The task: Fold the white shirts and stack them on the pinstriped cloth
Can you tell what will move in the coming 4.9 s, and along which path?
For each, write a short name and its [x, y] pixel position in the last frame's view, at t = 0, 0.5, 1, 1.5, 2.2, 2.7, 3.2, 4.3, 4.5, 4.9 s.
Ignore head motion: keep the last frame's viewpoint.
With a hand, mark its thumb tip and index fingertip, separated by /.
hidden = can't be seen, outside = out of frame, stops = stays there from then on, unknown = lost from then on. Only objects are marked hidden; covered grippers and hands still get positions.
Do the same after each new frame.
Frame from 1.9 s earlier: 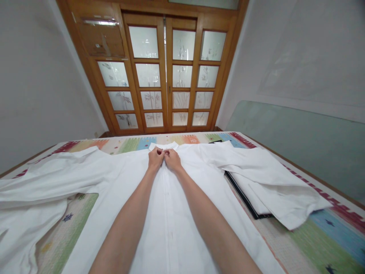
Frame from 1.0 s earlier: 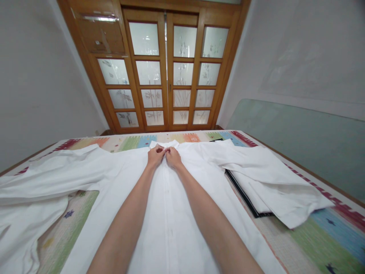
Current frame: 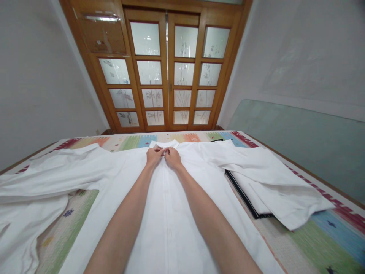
left hand: [164, 150]/[164, 151] [164, 150]/[163, 150] [162, 151]/[161, 150] [162, 151]/[156, 149] [164, 152]/[156, 147] [162, 152]/[159, 148] unknown

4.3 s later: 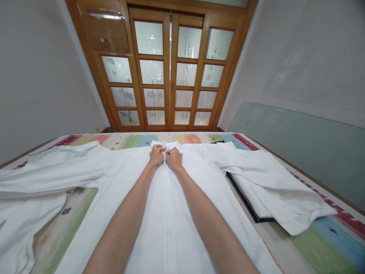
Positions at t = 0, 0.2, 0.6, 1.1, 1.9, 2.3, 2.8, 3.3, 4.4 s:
white collared button-up shirt: [168, 197] [168, 197] [168, 197] [168, 196] [168, 196] [168, 196] [168, 195] [169, 196] [169, 207]
left hand: [162, 154]/[165, 151] [161, 154]/[165, 150] [161, 153]/[164, 147] [161, 151]/[160, 151] [156, 152]/[153, 145] [156, 148]/[154, 145] [154, 148]/[151, 144] [153, 151]/[153, 147] [159, 166]/[156, 158]
right hand: [168, 153]/[165, 154] [168, 154]/[165, 152] [170, 154]/[169, 151] [170, 154]/[171, 148] [169, 154]/[171, 147] [169, 154]/[171, 147] [169, 153]/[174, 145] [174, 152]/[175, 148] [171, 168]/[178, 159]

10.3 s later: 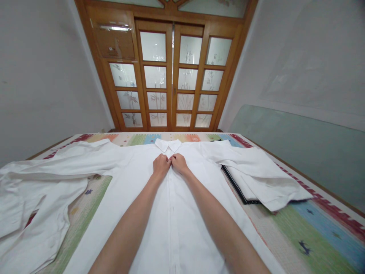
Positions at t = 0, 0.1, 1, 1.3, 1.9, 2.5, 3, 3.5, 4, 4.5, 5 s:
white collared button-up shirt: [171, 196] [171, 197] [171, 198] [171, 199] [172, 199] [171, 199] [171, 198] [171, 198] [171, 201] [171, 207] [171, 207]
right hand: [173, 158]/[169, 160] [173, 158]/[169, 161] [172, 159]/[169, 160] [172, 161]/[169, 160] [171, 161]/[170, 160] [170, 159]/[169, 160] [171, 159]/[170, 160] [170, 160]/[169, 159] [169, 165]/[168, 159] [161, 189]/[167, 173] [160, 248]/[161, 209]

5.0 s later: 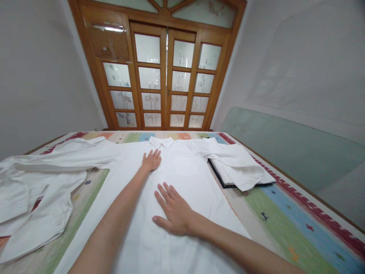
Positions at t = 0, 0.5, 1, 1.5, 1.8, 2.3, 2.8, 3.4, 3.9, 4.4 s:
left hand: [159, 158]/[161, 152] [159, 166]/[160, 159] [156, 175]/[162, 170] [159, 175]/[161, 174] [160, 173]/[161, 173] [159, 173]/[161, 174] [159, 173]/[162, 174] [159, 172]/[161, 176] [161, 171]/[164, 173] [161, 171]/[163, 176]
right hand: [153, 221]/[154, 193] [156, 249]/[148, 226] [160, 174]/[163, 172] [163, 170]/[164, 174] [164, 171]/[165, 173] [164, 171]/[165, 173] [164, 171]/[165, 174] [163, 175]/[164, 174] [164, 172]/[164, 174] [164, 172]/[165, 175]

